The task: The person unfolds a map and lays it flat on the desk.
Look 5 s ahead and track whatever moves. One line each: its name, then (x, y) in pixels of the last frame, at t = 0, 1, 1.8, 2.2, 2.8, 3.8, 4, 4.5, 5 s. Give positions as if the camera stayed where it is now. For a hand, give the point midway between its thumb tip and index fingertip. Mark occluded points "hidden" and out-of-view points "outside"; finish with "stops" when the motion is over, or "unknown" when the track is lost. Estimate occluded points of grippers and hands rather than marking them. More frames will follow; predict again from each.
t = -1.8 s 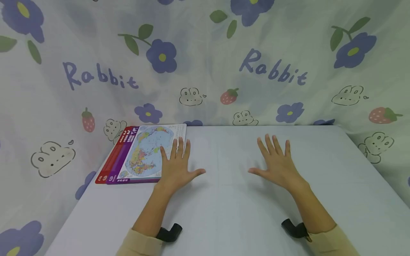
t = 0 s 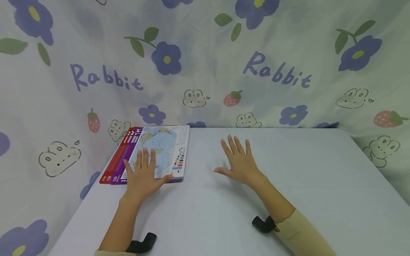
purple-edged folding world map: (156, 152) (156, 152) (156, 152) (156, 152) (154, 154) (156, 155) (158, 155) (163, 153) (168, 155)
left hand: (154, 164) (129, 171) (115, 176) (114, 178) (115, 179) (119, 174) (121, 174) (124, 171) (130, 172)
right hand: (212, 155) (188, 155) (176, 161) (173, 166) (166, 172) (174, 165) (173, 166) (180, 166) (186, 169)

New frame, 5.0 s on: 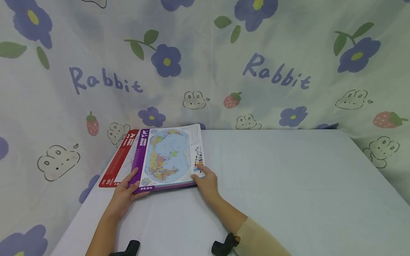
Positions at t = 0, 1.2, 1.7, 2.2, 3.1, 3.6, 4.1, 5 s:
purple-edged folding world map: (168, 156) (187, 155) (196, 156) (202, 155) (214, 153) (220, 152) (219, 152) (228, 150)
left hand: (130, 175) (150, 173) (159, 173) (166, 172) (178, 169) (184, 167) stops
right hand: (186, 171) (205, 172) (215, 173) (222, 171) (234, 169) (240, 168) (241, 168) (253, 166)

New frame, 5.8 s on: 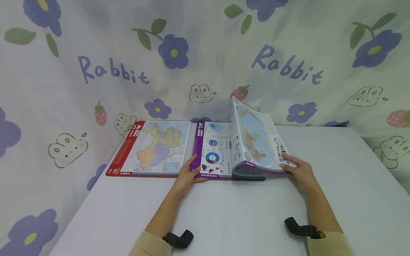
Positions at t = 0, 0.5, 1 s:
purple-edged folding world map: (243, 146) (260, 142) (270, 142)
right hand: (276, 160) (296, 159) (324, 161)

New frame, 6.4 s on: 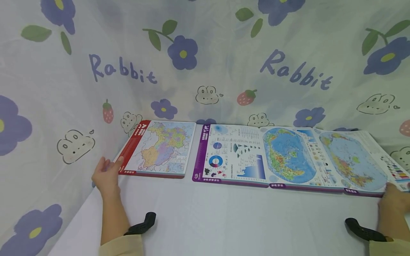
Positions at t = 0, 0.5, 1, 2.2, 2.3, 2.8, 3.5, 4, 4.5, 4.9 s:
left hand: (102, 157) (111, 161) (118, 164) unknown

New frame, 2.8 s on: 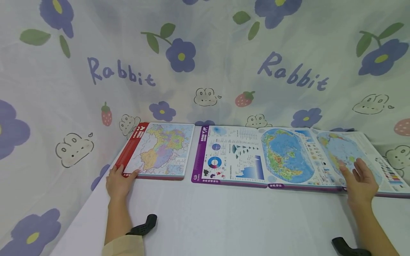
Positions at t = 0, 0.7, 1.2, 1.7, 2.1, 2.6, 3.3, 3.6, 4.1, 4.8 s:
right hand: (347, 164) (327, 156) (316, 154) (304, 151) (295, 151) (282, 148) (258, 147) (243, 148) (226, 148) (201, 150)

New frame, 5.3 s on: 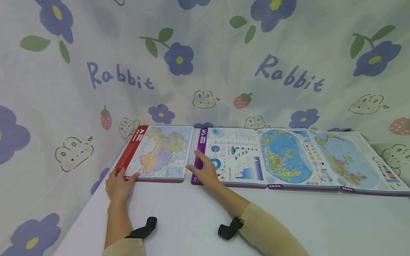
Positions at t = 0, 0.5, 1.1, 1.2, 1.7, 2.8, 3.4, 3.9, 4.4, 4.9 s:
red-edged folding China map: (157, 152) (157, 152) (157, 152) (157, 152) (157, 151) (155, 149) (157, 146) (157, 143) (164, 142) (178, 143)
left hand: (120, 171) (121, 171) (121, 171) (121, 172) (118, 170) (111, 165) (113, 164) (111, 161) (118, 157) (133, 156)
right hand: (183, 159) (171, 166) (167, 163) (168, 162) (166, 166) (169, 166) (172, 161) (172, 161) (179, 160) (193, 161)

